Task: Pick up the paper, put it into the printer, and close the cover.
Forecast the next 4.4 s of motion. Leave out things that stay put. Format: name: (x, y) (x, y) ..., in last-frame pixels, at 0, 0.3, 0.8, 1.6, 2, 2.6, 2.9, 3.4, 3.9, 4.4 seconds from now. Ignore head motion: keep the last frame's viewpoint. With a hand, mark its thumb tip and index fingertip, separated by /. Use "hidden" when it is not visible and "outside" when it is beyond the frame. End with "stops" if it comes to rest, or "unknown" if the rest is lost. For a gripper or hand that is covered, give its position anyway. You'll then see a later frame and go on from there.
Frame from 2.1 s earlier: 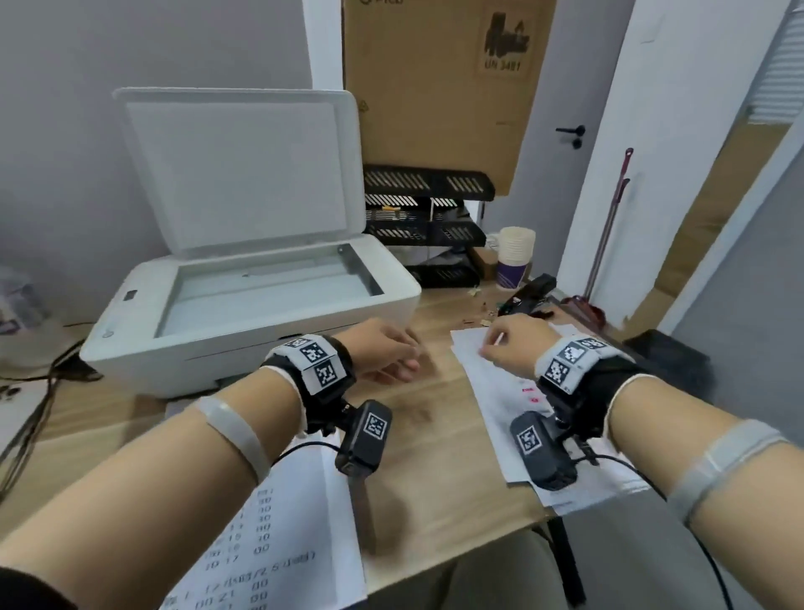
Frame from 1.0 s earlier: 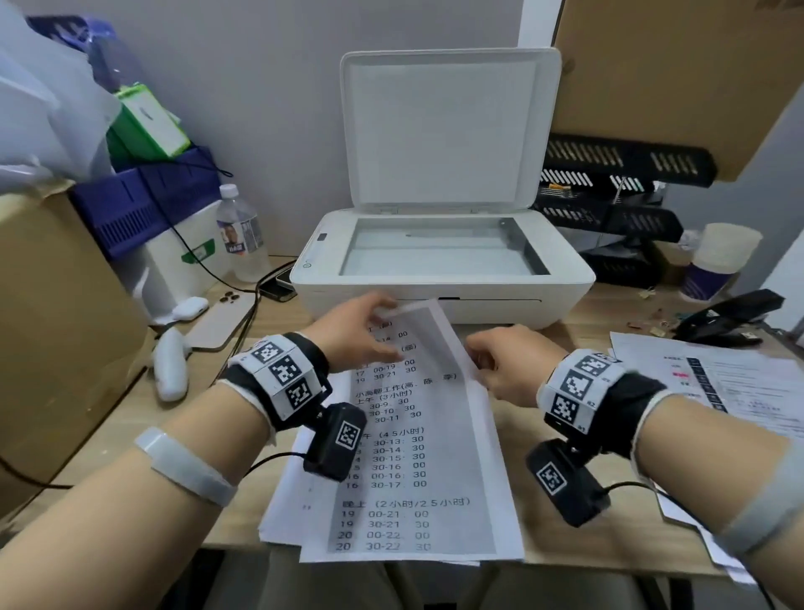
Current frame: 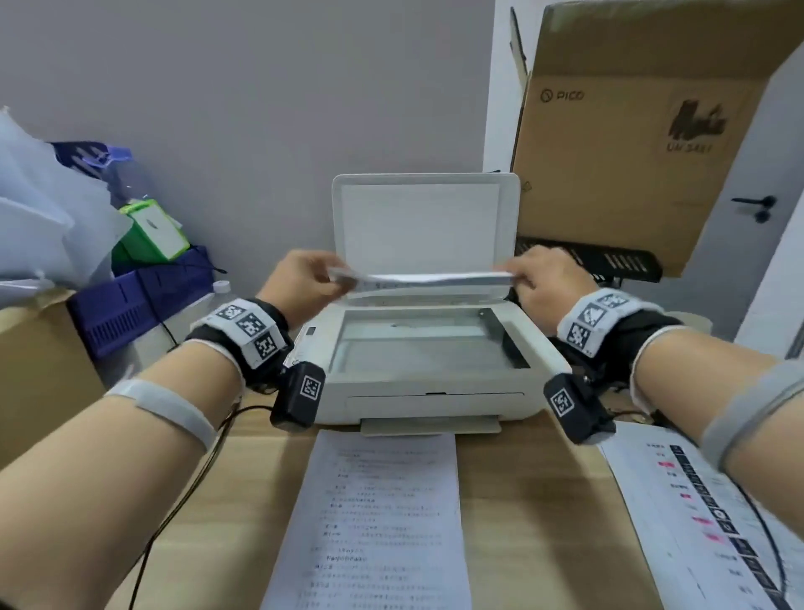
white printer cover: (426, 233) (426, 233) (426, 233) (422, 233) (416, 242) (414, 324) (426, 335) stops
paper sheet with printed timetable: (425, 279) (422, 333) stops
left hand: (358, 280)/(358, 283) (361, 352)/(364, 343) (363, 360)/(366, 356) (360, 241)/(337, 224) (341, 240)/(340, 238) (288, 352)/(303, 323) (287, 363)/(314, 344) (295, 363)/(311, 346) stops
right hand: (519, 276)/(491, 275) (482, 358)/(475, 342) (474, 359)/(474, 345) (412, 249)/(427, 232) (416, 238)/(415, 184) (389, 359)/(394, 336) (406, 357)/(404, 343) stops

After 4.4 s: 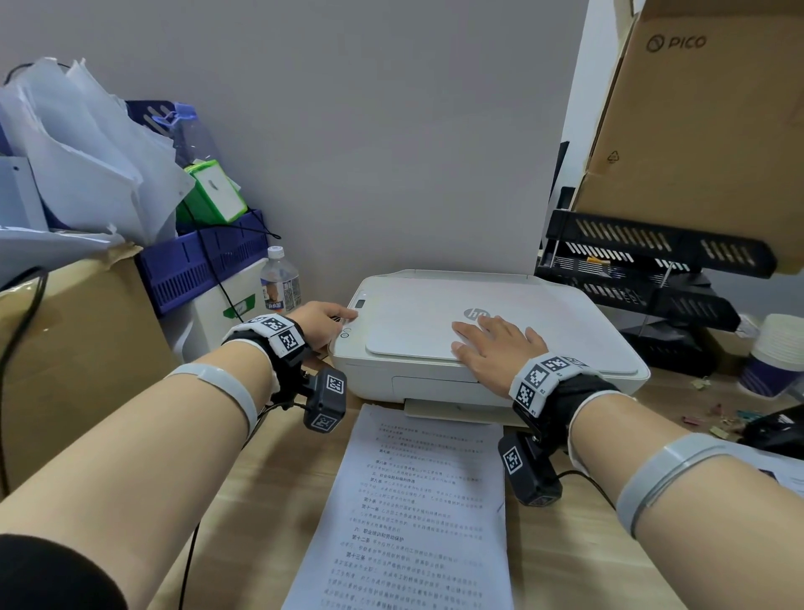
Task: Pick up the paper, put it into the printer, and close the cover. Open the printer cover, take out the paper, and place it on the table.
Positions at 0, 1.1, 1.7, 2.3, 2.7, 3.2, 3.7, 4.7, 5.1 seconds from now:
white printer cover: (482, 318) (482, 318) (482, 318) (482, 318) (482, 318) (480, 317) (481, 249) (485, 210) (490, 213)
left hand: (346, 331)/(358, 317) (339, 331)/(364, 313) (337, 327)/(358, 313) (337, 326)/(355, 312) (340, 328)/(359, 314) (337, 320)/(350, 324) (363, 253)/(384, 246) (405, 223)/(398, 191) (408, 258)/(424, 253)
right hand: (459, 343)/(456, 322) (458, 343)/(456, 323) (458, 343)/(456, 323) (458, 343)/(456, 323) (451, 349)/(456, 325) (449, 352)/(459, 341) (478, 230)/(479, 219) (480, 346)/(485, 329) (498, 376)/(493, 342)

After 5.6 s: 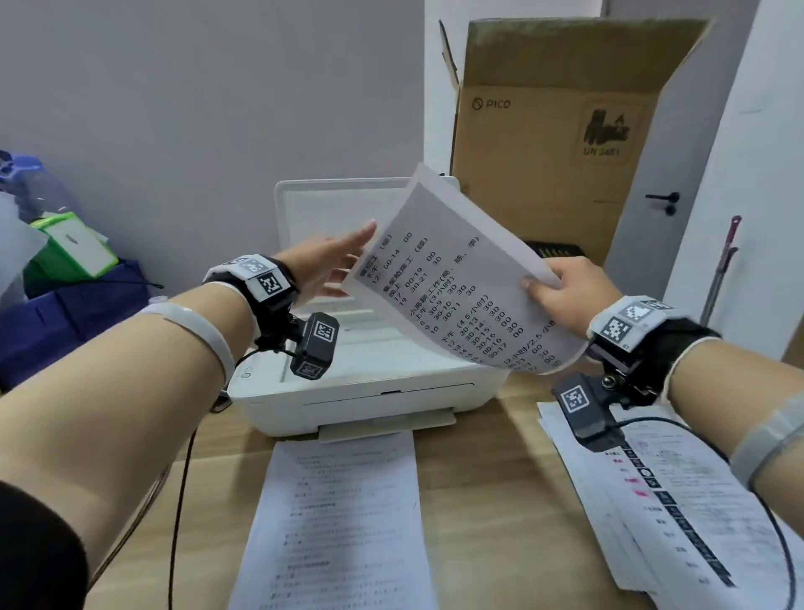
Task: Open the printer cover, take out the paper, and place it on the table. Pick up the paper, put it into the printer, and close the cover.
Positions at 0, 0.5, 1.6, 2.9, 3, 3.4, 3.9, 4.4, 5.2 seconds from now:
paper sheet with printed timetable: (455, 279) (684, 446) (629, 501) stops
paper sheet with lines of text: (339, 528) (339, 528) (339, 528) (362, 557) (371, 551) (403, 545) (385, 366) (373, 280) (379, 342)
left hand: (377, 231)/(378, 265) (569, 362)/(561, 338) (527, 455)/(518, 463) (292, 491)/(295, 468) (291, 492)/(295, 468) (317, 479)/(308, 438) (321, 294)/(319, 301) (303, 299)/(312, 288) (317, 360)/(321, 359)
right hand: (529, 281)/(537, 298) (739, 445)/(740, 442) (571, 454)/(568, 457) (415, 504)/(437, 509) (421, 498)/(442, 511) (435, 471)/(456, 486) (453, 336)/(459, 335) (471, 279)/(445, 272) (438, 356)/(435, 350)

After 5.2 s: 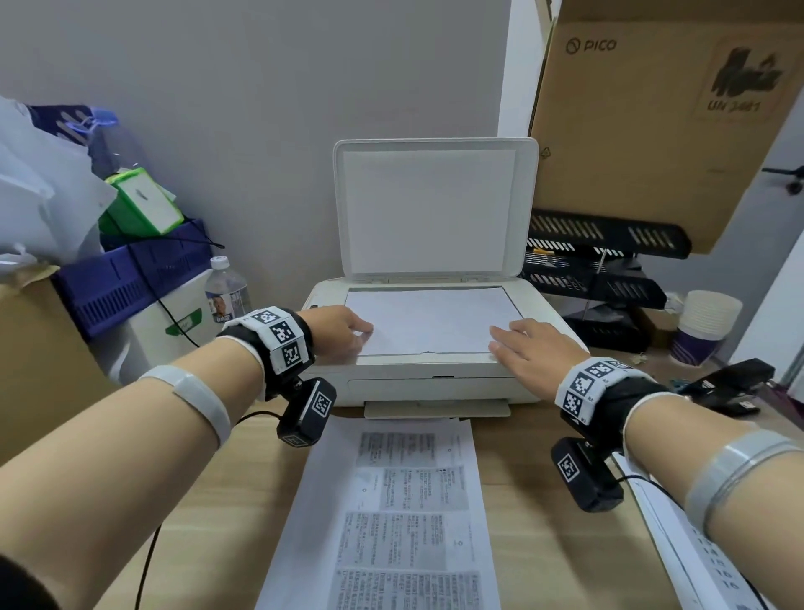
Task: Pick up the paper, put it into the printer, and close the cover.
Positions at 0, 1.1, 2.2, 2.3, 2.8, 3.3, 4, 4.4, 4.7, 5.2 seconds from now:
white printer cover: (433, 209) (433, 209) (431, 307) (430, 313) stops
left hand: (367, 335)/(371, 334) (356, 238)/(345, 219) (292, 338)/(317, 319) (291, 349)/(320, 326) (289, 351)/(310, 327) (289, 351)/(312, 325) stops
right hand: (499, 343)/(495, 336) (460, 255)/(462, 250) (402, 334)/(402, 327) (405, 332)/(404, 332) (408, 339)/(402, 322) stops

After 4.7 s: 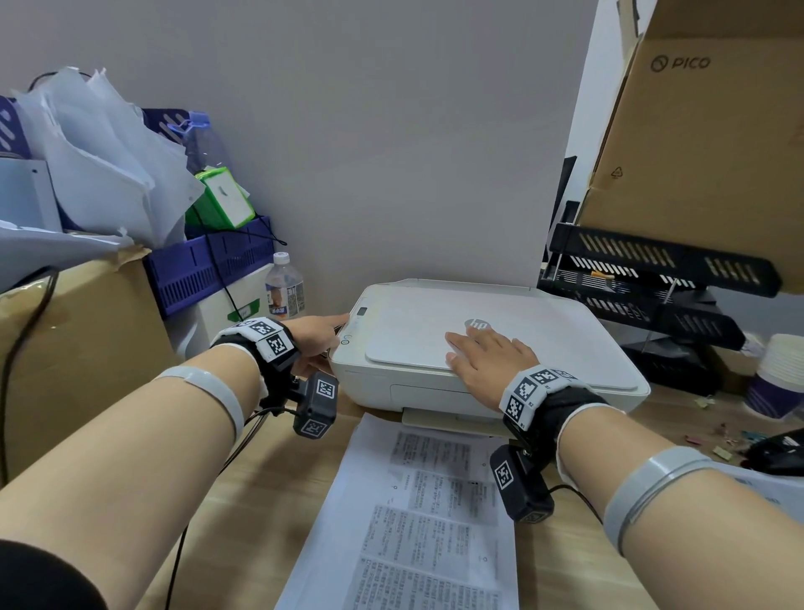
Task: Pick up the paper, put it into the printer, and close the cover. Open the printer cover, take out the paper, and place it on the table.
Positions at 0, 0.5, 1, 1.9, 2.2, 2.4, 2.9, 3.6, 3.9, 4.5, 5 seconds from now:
white printer cover: (482, 327) (482, 327) (482, 327) (482, 327) (482, 327) (483, 327) (489, 278) (490, 223) (486, 221) (495, 223) (495, 223)
paper sheet with lines of text: (478, 330) (478, 330) (478, 330) (478, 330) (478, 330) (478, 330) (478, 330) (463, 330) (467, 331) (562, 309) outside
left hand: (339, 352)/(367, 324) (340, 353)/(367, 325) (338, 351)/(364, 323) (338, 353)/(367, 323) (344, 337)/(357, 336) (356, 312)/(366, 319) (390, 254)/(386, 269) (421, 192)/(414, 193) (421, 205)/(416, 196) (500, 205)/(501, 253) (741, 382)/(745, 367)
right hand: (454, 352)/(450, 334) (455, 352)/(450, 333) (454, 352)/(450, 333) (450, 355)/(449, 335) (442, 366)/(451, 339) (446, 365)/(452, 343) (473, 278)/(484, 268) (493, 349)/(502, 334) (494, 369)/(511, 352) (688, 325)/(688, 351) outside

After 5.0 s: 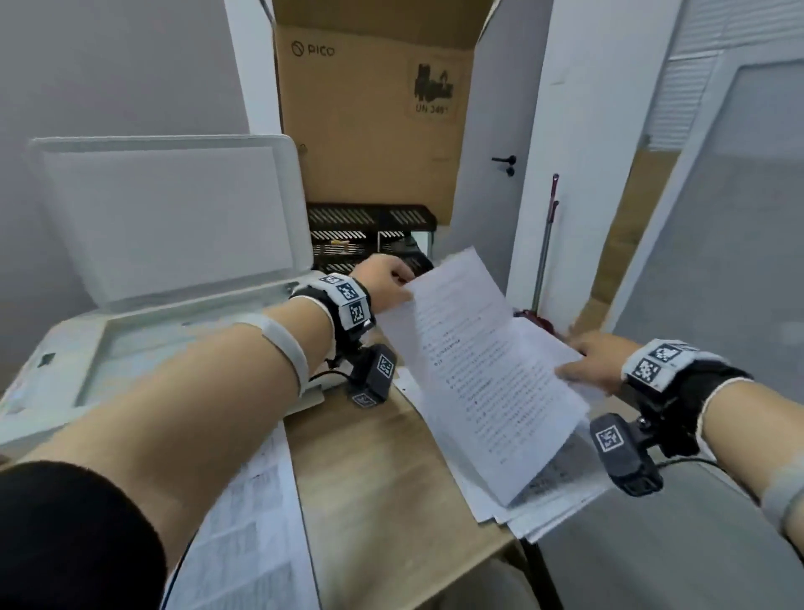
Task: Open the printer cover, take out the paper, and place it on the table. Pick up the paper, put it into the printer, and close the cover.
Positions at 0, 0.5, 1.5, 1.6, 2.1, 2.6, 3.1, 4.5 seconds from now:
paper sheet with lines of text: (484, 371) (505, 436) (466, 413) stops
paper sheet with gray text blocks: (251, 535) (251, 535) (263, 564) (276, 553) (283, 432) (201, 225) (224, 323) (190, 329)
left hand: (413, 296)/(415, 284) (442, 383)/(445, 363) (186, 486)/(196, 473) (198, 468)/(202, 438) (186, 350)/(170, 359) (71, 254)/(60, 256) (114, 362)/(130, 360) (62, 236)/(54, 241)
right hand: (555, 371)/(560, 372) (562, 411)/(581, 384) (289, 478)/(307, 468) (292, 467)/(310, 466) (278, 380)/(287, 367) (296, 217)/(279, 215) (309, 324)/(294, 324) (170, 227)/(150, 170)

